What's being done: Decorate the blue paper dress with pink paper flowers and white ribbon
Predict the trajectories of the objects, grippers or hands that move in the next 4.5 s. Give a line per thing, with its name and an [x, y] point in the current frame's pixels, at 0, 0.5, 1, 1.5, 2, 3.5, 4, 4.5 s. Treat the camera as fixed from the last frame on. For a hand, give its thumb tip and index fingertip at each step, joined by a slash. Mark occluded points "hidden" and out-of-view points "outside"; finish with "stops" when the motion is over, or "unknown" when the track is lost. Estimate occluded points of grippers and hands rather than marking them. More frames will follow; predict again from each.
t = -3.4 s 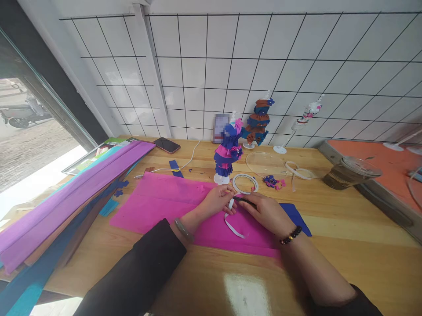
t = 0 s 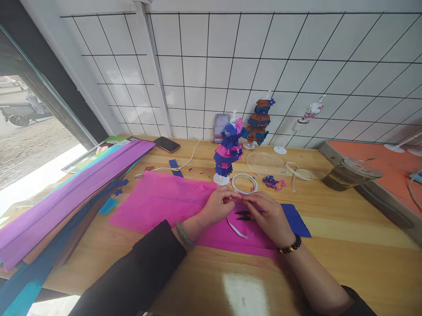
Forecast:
left hand: [230, 203]/[243, 199] [231, 202]/[244, 200] [232, 203]/[245, 203] [235, 204]/[248, 207] [238, 205]/[247, 212] [240, 205]/[249, 209] [234, 204]/[246, 202] [232, 196]/[240, 190]

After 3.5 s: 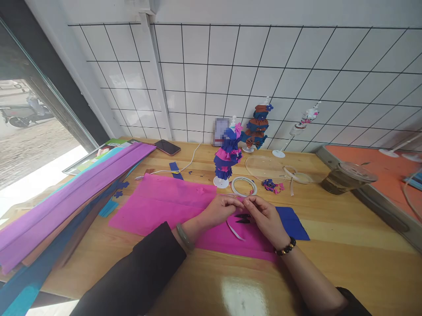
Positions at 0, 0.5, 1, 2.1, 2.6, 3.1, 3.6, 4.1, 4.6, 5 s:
left hand: [239, 208]/[248, 212] [233, 207]/[245, 205] [231, 198]/[239, 193] [222, 168]/[221, 173] [223, 166]/[221, 172] stops
right hand: [245, 202]/[243, 207] [245, 205]/[240, 202] [249, 198]/[246, 200] [231, 180]/[225, 165] [230, 180]/[225, 165] [232, 180]/[226, 167] [232, 176]/[227, 166] stops

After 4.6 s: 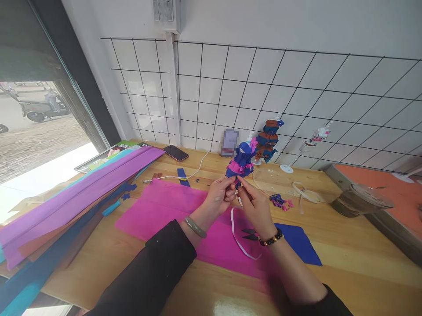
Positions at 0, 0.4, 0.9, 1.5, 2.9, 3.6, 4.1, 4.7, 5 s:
small pink paper flower: hidden hidden hidden hidden [213, 202] [224, 196] [235, 180] stops
left hand: [236, 178]/[231, 184] [237, 177]/[231, 185] [237, 177]/[231, 185] [232, 177]/[229, 183] [188, 155]/[190, 162] [206, 169]/[206, 172] [228, 175]/[218, 168] [232, 176]/[223, 167] [231, 175]/[224, 167]
right hand: [241, 190]/[237, 177] [242, 188]/[237, 177] [243, 189]/[238, 177] [243, 186]/[240, 177] [213, 204]/[212, 208] [224, 198]/[226, 202] [237, 182]/[236, 185] [237, 178]/[237, 181] [238, 178]/[238, 182]

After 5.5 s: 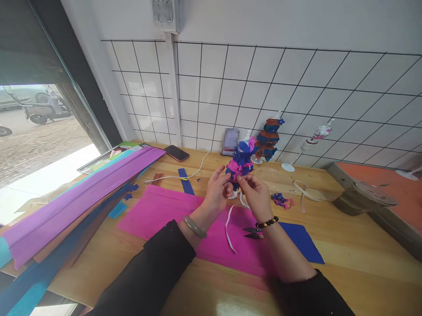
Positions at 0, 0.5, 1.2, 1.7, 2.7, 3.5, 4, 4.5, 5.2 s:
blue and pink paper dress on mini mannequin: [240, 163] [240, 163] [240, 164] [240, 164] [243, 166] [219, 149] [222, 154] stops
left hand: [231, 175]/[226, 166] [228, 174]/[226, 167] [226, 174]/[223, 168] [227, 174]/[224, 169] [259, 132]/[251, 135] [228, 113]/[226, 117] [230, 120]/[228, 123] [233, 123]/[232, 115] [205, 133]/[202, 145]
right hand: [238, 177]/[239, 180] [237, 177]/[237, 180] [233, 183]/[234, 186] [235, 188]/[240, 204] [235, 212]/[247, 226] [198, 275]/[200, 279] [196, 272]/[197, 278] [196, 271]/[197, 278] [195, 273]/[204, 280]

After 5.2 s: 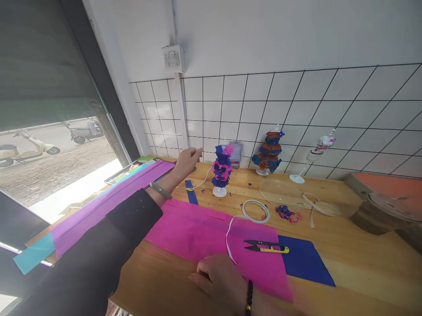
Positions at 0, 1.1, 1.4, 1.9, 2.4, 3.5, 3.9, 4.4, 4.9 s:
left hand: [203, 149]/[202, 159] [234, 241]/[258, 240] [245, 266]/[255, 235] [258, 266]/[252, 223] [250, 269]/[253, 240] [247, 268]/[224, 270] [248, 273]/[225, 273] [248, 271]/[224, 273] [247, 270]/[223, 273]
right hand: [192, 277]/[202, 286] [244, 215]/[238, 206] [255, 207]/[242, 205] [247, 214]/[238, 215] [268, 197]/[265, 196] [258, 266]/[272, 294] [255, 268]/[266, 297] stops

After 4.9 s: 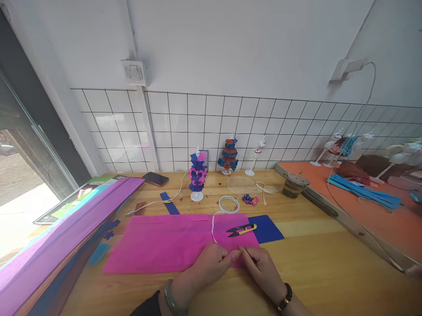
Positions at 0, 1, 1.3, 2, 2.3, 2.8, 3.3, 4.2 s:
left hand: [237, 251]/[220, 264] [225, 235]/[223, 251] [208, 221]/[209, 238] [211, 221]/[208, 242] [213, 222]/[211, 243] [209, 221]/[209, 244] [172, 207]/[172, 207] [109, 228]/[113, 222]
right hand: [241, 250]/[253, 266] [229, 239]/[240, 253] [211, 223]/[221, 234] [212, 226]/[220, 238] [214, 226]/[220, 239] [213, 229]/[222, 241] [212, 233]/[225, 243] [210, 237]/[223, 246]

